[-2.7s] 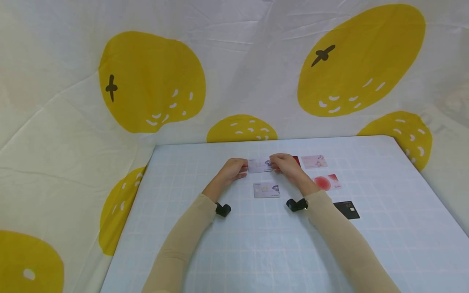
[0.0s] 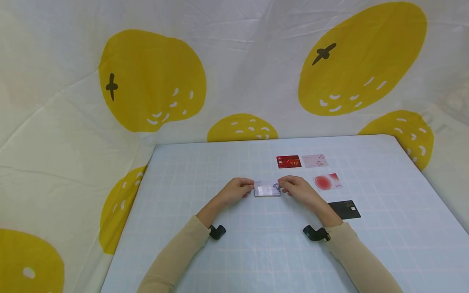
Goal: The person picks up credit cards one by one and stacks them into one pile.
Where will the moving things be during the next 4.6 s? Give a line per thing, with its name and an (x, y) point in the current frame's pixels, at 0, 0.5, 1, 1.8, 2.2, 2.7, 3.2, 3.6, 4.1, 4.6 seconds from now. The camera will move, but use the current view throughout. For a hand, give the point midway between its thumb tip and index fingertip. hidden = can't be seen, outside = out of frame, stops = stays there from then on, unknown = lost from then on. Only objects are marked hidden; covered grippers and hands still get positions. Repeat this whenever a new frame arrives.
left hand: (253, 186) (254, 187) (254, 187) (254, 187) (254, 187) (255, 183) (265, 165) (273, 158) (279, 160) (280, 163)
right hand: (279, 184) (279, 184) (278, 184) (279, 184) (279, 184) (280, 183) (289, 169) (297, 156) (299, 159) (299, 161)

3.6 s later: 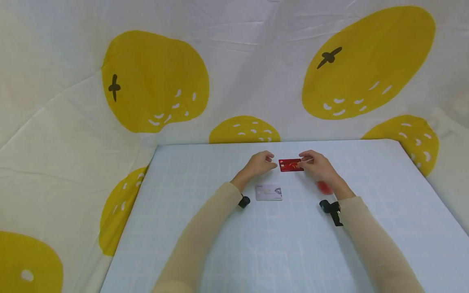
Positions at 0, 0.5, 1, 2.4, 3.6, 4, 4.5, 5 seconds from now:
red VIP card: (291, 164) (291, 164) (291, 165) (291, 164) (280, 165) (273, 169) (267, 179) (267, 187)
left hand: (275, 161) (281, 163) (282, 166) (281, 165) (268, 163) (260, 168) (253, 178) (252, 187)
right hand: (300, 160) (301, 163) (301, 164) (302, 162) (295, 161) (289, 165) (282, 175) (280, 182)

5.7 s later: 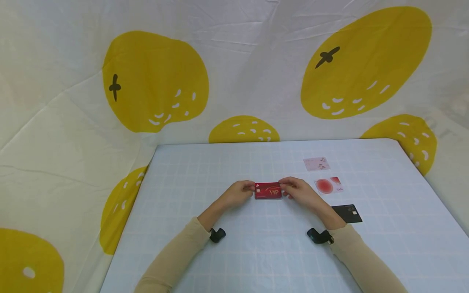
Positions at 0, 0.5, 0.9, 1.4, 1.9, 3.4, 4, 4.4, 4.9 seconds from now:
left hand: (254, 189) (255, 190) (256, 190) (256, 190) (256, 190) (265, 175) (293, 165) (299, 164) (306, 166)
right hand: (281, 186) (280, 186) (281, 187) (280, 187) (280, 187) (289, 180) (317, 160) (329, 157) (330, 160)

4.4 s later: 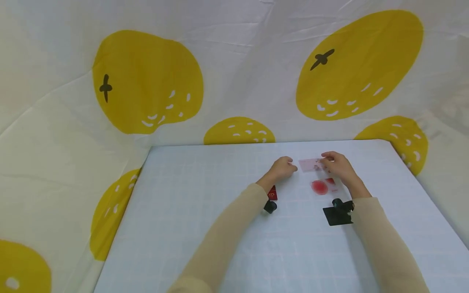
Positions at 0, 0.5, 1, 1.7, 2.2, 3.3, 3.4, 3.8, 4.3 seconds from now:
pink floral card: (311, 165) (312, 164) (312, 164) (313, 164) (313, 165) (301, 162) (299, 162) (284, 165) (269, 175)
left hand: (295, 165) (301, 167) (304, 167) (304, 167) (303, 167) (289, 162) (286, 161) (271, 165) (256, 176)
right hand: (324, 158) (325, 161) (323, 162) (325, 160) (325, 160) (315, 158) (312, 158) (298, 161) (282, 170)

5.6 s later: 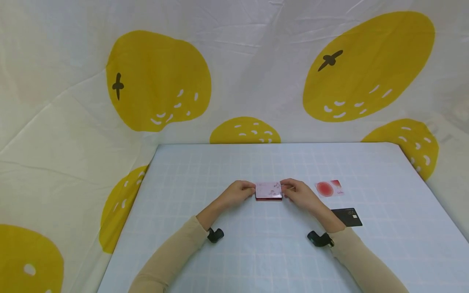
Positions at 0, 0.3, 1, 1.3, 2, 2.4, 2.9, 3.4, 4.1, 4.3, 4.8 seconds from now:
left hand: (255, 190) (255, 191) (255, 192) (256, 192) (256, 193) (255, 192) (267, 185) (308, 188) (318, 188) (318, 190) (321, 192)
right hand: (282, 188) (282, 189) (280, 190) (280, 191) (280, 192) (281, 191) (293, 184) (320, 174) (340, 180) stops

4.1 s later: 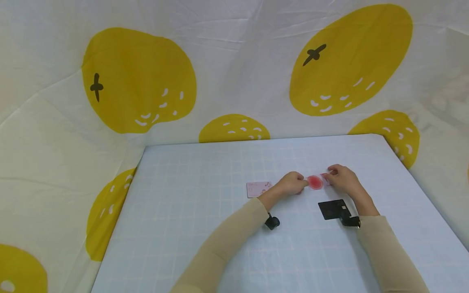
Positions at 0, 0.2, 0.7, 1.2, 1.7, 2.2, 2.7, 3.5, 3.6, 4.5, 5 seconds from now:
white card with red circle: (318, 181) (318, 181) (319, 182) (319, 181) (319, 180) (312, 176) (293, 175) (263, 183) (262, 184) (256, 189) (258, 190)
left hand: (307, 183) (308, 185) (311, 186) (311, 186) (308, 184) (300, 177) (282, 175) (252, 181) (251, 182) (246, 187) (246, 189)
right hand: (328, 174) (329, 176) (329, 177) (330, 175) (327, 171) (324, 167) (309, 168) (280, 178) (278, 179) (271, 185) (273, 186)

